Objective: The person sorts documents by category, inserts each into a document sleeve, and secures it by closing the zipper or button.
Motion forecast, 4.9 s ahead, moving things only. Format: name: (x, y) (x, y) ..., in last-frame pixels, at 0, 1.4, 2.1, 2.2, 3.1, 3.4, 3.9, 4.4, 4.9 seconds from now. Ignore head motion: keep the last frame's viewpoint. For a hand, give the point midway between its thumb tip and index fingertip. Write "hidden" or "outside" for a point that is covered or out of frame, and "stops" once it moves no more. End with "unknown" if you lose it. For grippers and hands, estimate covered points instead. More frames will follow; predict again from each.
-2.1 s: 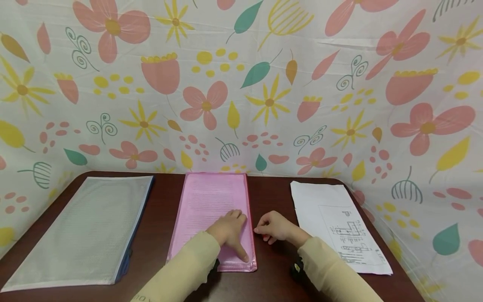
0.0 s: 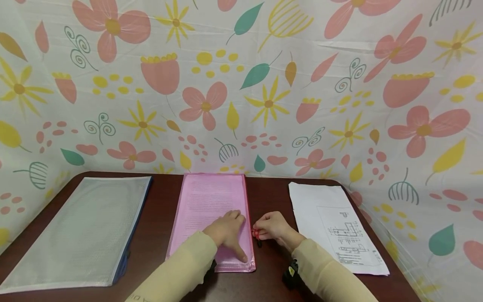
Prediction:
pink zippered document sleeve: (212, 219) (221, 220) (227, 220) stops
left hand: (254, 239) (262, 240) (267, 241) (267, 241) unknown
right hand: (262, 227) (268, 217) (273, 209) (272, 208) (271, 201) (271, 199) (270, 195) (269, 192) (269, 188)

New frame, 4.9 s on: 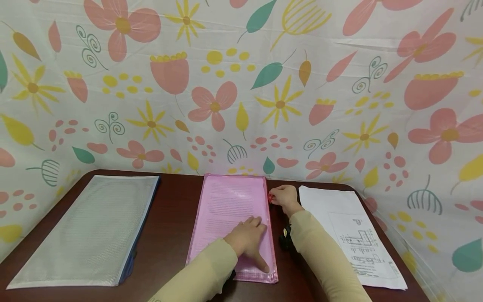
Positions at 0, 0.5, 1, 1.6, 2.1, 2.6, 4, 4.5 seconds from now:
pink zippered document sleeve: (234, 223) (234, 224) (234, 222) (234, 222) (234, 222) (233, 224) (252, 225) (253, 225)
right hand: (278, 191) (278, 186) (278, 181) (278, 173) (278, 171) (276, 190) (301, 203) (312, 206)

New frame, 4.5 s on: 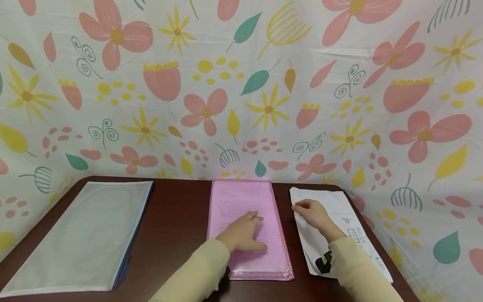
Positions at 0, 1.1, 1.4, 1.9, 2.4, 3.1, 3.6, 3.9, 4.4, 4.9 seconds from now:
clear mesh sleeve with blue zipper: (90, 232) (90, 232) (90, 232) hidden hidden (106, 228) (121, 227) (130, 225) (148, 225) (164, 225)
white paper document with diagram: (336, 232) (336, 232) (336, 232) (333, 232) (334, 232) (332, 233) (331, 222) (328, 220) (322, 216) (311, 215)
left hand: (273, 233) (209, 213) (188, 214) unknown
right hand: (302, 206) (333, 217) (342, 220) (356, 228) (358, 231) (362, 233) (364, 223) unknown

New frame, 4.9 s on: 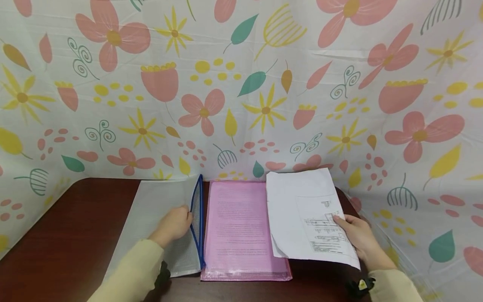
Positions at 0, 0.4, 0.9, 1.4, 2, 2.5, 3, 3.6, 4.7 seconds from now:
clear mesh sleeve with blue zipper: (162, 226) (172, 225) (182, 225) (192, 226) (201, 227) (200, 227) stops
white paper document with diagram: (308, 215) (301, 216) (290, 218) (282, 219) (279, 220) (272, 217) (266, 214) (263, 216) (264, 223)
left hand: (198, 217) (206, 217) (215, 218) (223, 219) (236, 221) (238, 221) (238, 222) (241, 223) (239, 228)
right hand: (341, 216) (334, 215) (323, 216) (315, 214) (311, 214) (304, 209) (300, 206) (298, 207) (300, 212)

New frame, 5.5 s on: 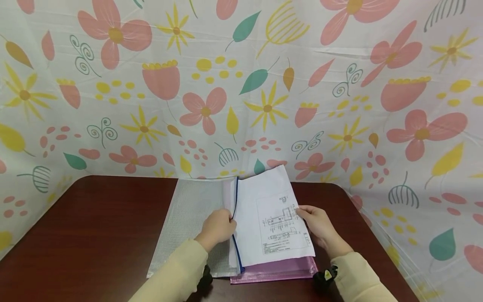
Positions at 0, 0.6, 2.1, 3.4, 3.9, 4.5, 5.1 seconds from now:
white paper document with diagram: (265, 217) (262, 217) (250, 217) (244, 218) (239, 219) stops
right hand: (302, 208) (298, 209) (287, 209) (280, 212) (276, 212) (277, 210) (277, 205)

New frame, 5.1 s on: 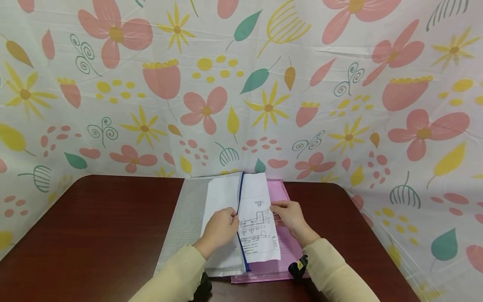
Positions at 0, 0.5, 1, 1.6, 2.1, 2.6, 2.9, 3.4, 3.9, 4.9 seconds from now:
white paper document with diagram: (239, 219) (234, 219) (231, 219) (231, 219) (225, 220) (221, 220) (220, 220) (216, 221) (214, 221) (208, 222)
right hand: (278, 205) (272, 205) (271, 207) (270, 205) (265, 207) (259, 208) (260, 211) (257, 213) (254, 215) (250, 215)

